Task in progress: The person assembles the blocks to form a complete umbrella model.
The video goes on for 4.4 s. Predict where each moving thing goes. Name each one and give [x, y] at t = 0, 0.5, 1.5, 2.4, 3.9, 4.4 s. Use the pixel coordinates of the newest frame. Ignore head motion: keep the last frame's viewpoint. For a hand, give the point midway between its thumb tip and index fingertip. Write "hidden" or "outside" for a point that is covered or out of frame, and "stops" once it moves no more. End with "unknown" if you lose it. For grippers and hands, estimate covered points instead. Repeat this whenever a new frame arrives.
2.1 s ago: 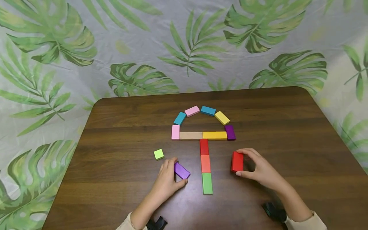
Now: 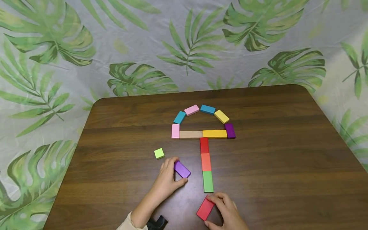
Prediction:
light purple rectangular block: [182, 169] [182, 170] [183, 176] [182, 193] [185, 207] [188, 209]
left hand: [185, 168] [185, 168] [187, 174] [187, 190] [190, 202] [193, 204]

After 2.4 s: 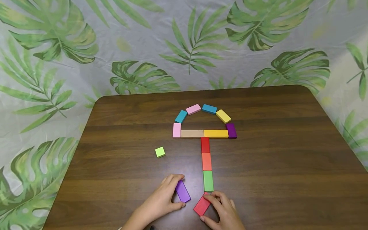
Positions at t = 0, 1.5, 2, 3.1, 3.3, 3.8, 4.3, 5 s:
light purple rectangular block: [183, 192] [185, 206] stops
small lime green cube: [160, 152] [160, 152] [160, 152] [160, 152] [160, 152] [160, 153] [167, 165] hidden
left hand: [188, 189] [191, 202] [193, 203] [168, 158] [163, 152] [163, 153] [169, 165] unknown

